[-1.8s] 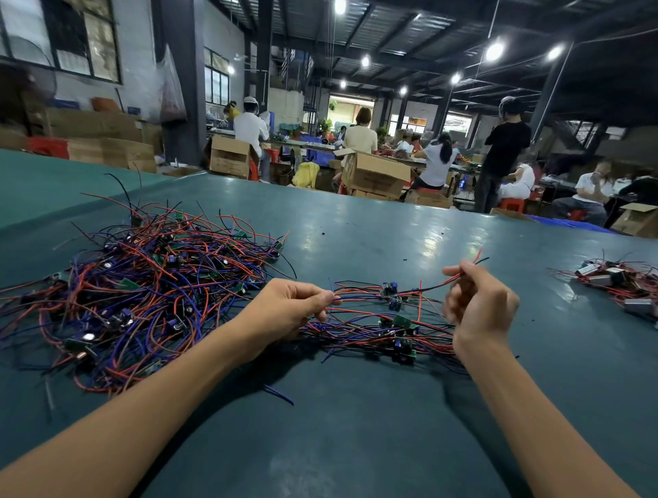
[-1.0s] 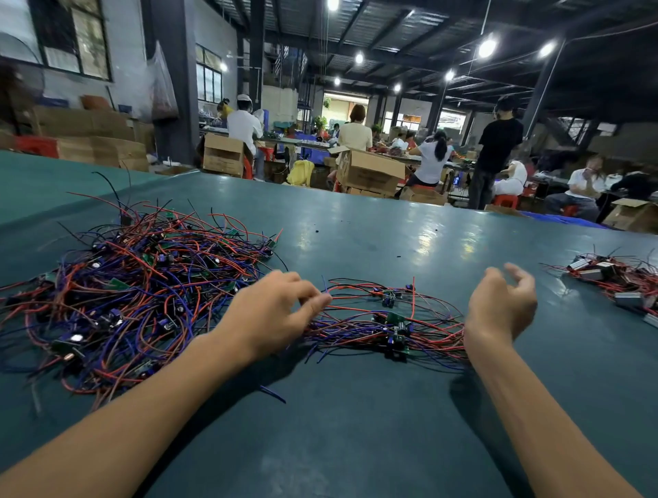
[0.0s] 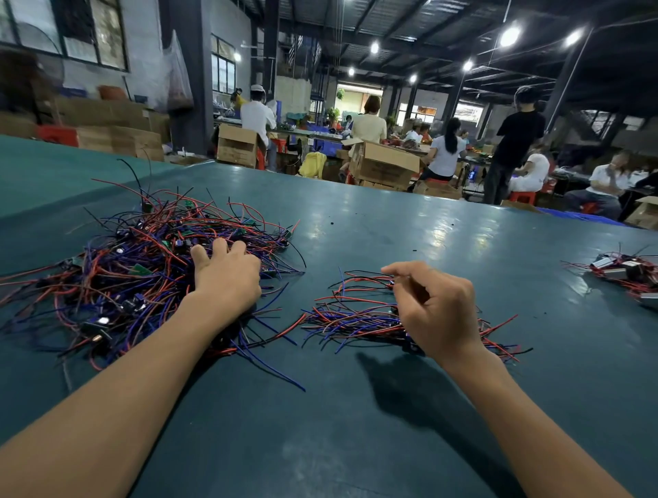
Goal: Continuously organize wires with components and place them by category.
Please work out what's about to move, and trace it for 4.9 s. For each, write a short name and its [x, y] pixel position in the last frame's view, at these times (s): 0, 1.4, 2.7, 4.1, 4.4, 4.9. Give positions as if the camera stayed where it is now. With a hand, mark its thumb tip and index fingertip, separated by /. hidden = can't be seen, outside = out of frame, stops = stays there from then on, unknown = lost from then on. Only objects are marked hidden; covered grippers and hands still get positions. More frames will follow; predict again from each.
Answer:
small circuit board with red, black and blue wires: hidden [305, 242] [358, 275] [320, 250] [311, 247] [310, 248]
left hand: [253, 272]/[254, 270] [306, 244]/[307, 237] [365, 285]/[355, 275] [314, 257]/[316, 245] [298, 256]/[307, 243] [298, 259]/[309, 242]
right hand: [403, 276]/[386, 271] [395, 276]/[380, 265] [375, 270]/[363, 272] [414, 247]/[403, 250] [412, 246]/[393, 249] [422, 247]/[396, 242]

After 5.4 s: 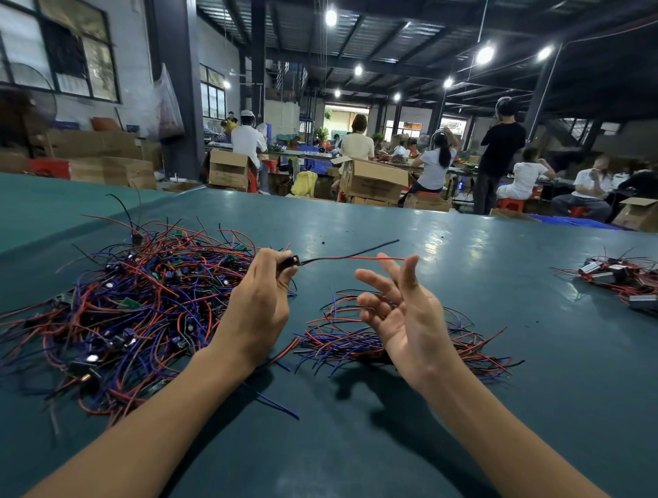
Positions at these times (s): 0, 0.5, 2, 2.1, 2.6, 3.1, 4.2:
small circuit board with red, black and blue wires: [291, 262] [328, 282] [373, 292] [376, 291] [400, 273] [359, 275] [348, 283]
left hand: [291, 271]/[287, 260] [325, 287]/[325, 271] [338, 308]/[336, 313] [329, 303]/[329, 310] [317, 296]/[311, 309] [270, 263]/[253, 280] [257, 257]/[238, 284]
right hand: [409, 260]/[375, 257] [346, 292]/[337, 286] [352, 298]/[349, 301] [356, 295]/[353, 296] [382, 279]/[373, 282] [398, 276]/[384, 275] [394, 270]/[385, 290]

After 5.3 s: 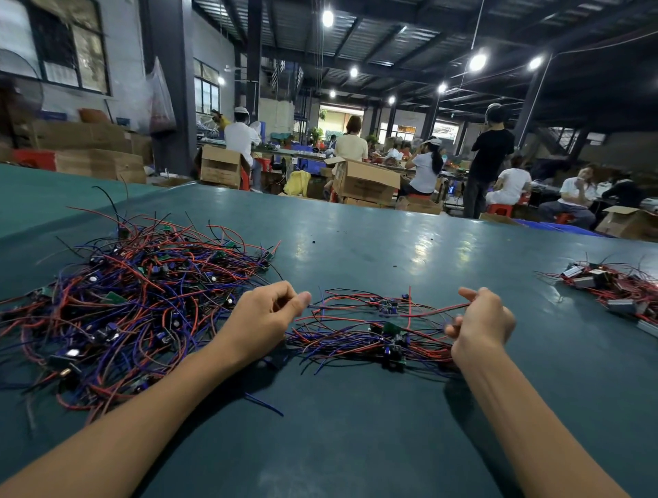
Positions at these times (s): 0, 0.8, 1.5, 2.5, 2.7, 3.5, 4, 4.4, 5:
small green circuit board with red, black and blue wires: hidden hidden hidden [329, 284] [336, 293] [337, 298] [322, 315] [320, 326] [320, 331]
left hand: [309, 294]/[294, 317] [245, 288]/[232, 267] [236, 295]/[234, 274] [323, 295]/[340, 262] [326, 294]/[332, 265] [332, 300]/[328, 296] [333, 312]/[321, 322] [325, 314]/[310, 329] [324, 324]/[308, 331]
right hand: [479, 295]/[458, 291] [329, 322]/[312, 319] [309, 350]/[293, 353] [341, 286]/[335, 301] [346, 284]/[333, 281] [348, 286]/[343, 294] [357, 280]/[349, 294] [394, 272]/[390, 283] [404, 274]/[399, 283]

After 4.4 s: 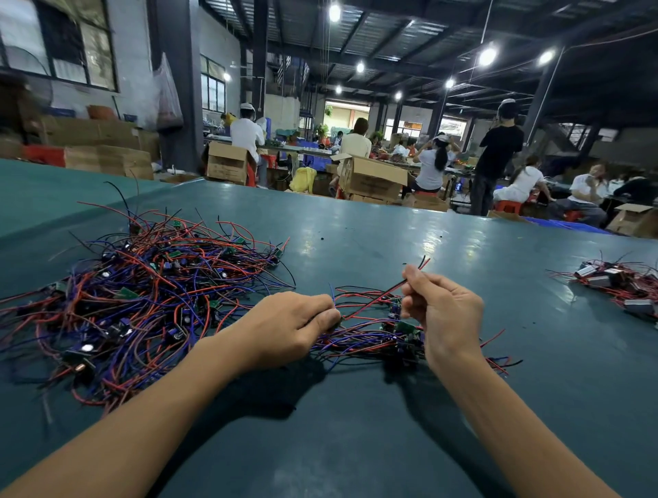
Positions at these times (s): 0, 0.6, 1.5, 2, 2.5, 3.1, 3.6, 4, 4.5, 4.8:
small green circuit board with red, black and blue wires: [331, 323] [331, 329] [326, 303] [342, 308] [335, 312] [341, 302] [395, 273] [397, 275] [357, 284] [356, 283]
left hand: [337, 311]/[321, 326] [336, 321]/[319, 328] [326, 291]/[318, 309] [343, 307]/[337, 315] [334, 295]/[330, 326] [331, 299]/[337, 301] [328, 298]/[328, 301] [308, 302]/[318, 304] [256, 264]/[257, 248] [256, 263]/[255, 250]
right hand: [406, 270]/[402, 281] [416, 272]/[411, 281] [413, 261]/[397, 269] [368, 279]/[350, 291] [398, 263]/[377, 270] [350, 306]/[341, 303] [401, 270]/[398, 278] [403, 274]/[399, 279] [385, 281]/[376, 284] [384, 281]/[376, 281]

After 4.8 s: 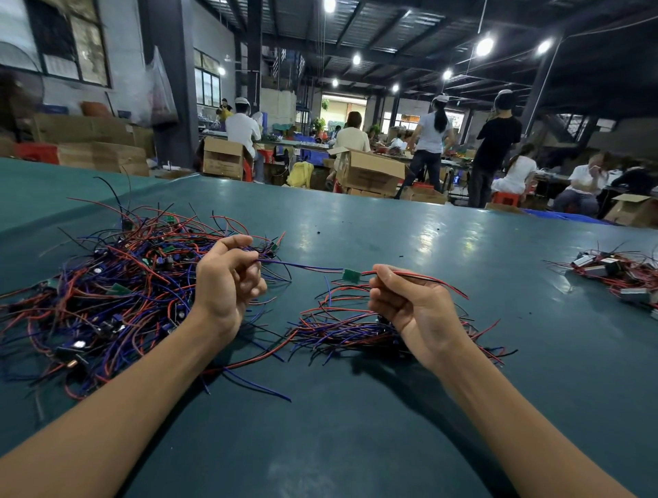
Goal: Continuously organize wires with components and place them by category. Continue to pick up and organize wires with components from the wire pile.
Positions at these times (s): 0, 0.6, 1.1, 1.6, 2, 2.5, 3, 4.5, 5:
small green circuit board with red, black and blue wires: [352, 275] [365, 266] [399, 322] stops
small circuit board with red, black and blue wires: hidden hidden hidden hidden hidden hidden hidden [293, 259] [319, 291]
left hand: [251, 257]/[249, 244] [274, 262]/[277, 252] [305, 302]/[310, 295] [312, 320]/[319, 322] [276, 261]/[283, 255] [232, 196]/[238, 194] [203, 287]/[216, 288] [288, 261]/[271, 214] [312, 284]/[311, 234]
right hand: [379, 273]/[371, 273] [453, 260]/[428, 260] [502, 279]/[468, 281] [469, 273]/[451, 262] [304, 337]/[302, 347] [294, 359]/[284, 354] [301, 354]/[285, 355] [305, 330]/[294, 318] [340, 290]/[333, 275]

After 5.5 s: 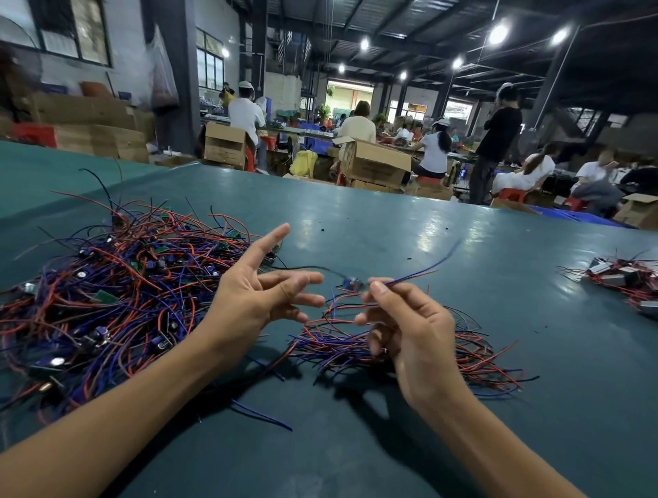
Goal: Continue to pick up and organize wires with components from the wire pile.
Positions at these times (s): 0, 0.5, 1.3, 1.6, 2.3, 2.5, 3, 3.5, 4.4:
small circuit board with red, black and blue wires: [352, 284] [418, 305] [418, 305] [418, 305] [418, 305] [418, 305] [418, 305] hidden hidden
small circuit board with red, black and blue wires: hidden hidden hidden hidden [267, 279] [287, 285] [328, 321] [299, 324] [275, 300]
left hand: [303, 280]/[287, 230] [264, 252]/[269, 242] [248, 291]/[244, 289] [201, 287]/[208, 281] [252, 277]/[272, 275] [265, 285]/[288, 282] [322, 316]/[345, 285] [314, 328]/[311, 308] [275, 299]/[267, 294]
right hand: [371, 291]/[366, 291] [444, 290]/[425, 295] [349, 316]/[338, 327] [352, 320]/[340, 332] [322, 338]/[314, 354] [326, 331]/[315, 334] [344, 317]/[338, 321] [378, 299]/[371, 304] [366, 304]/[357, 294]

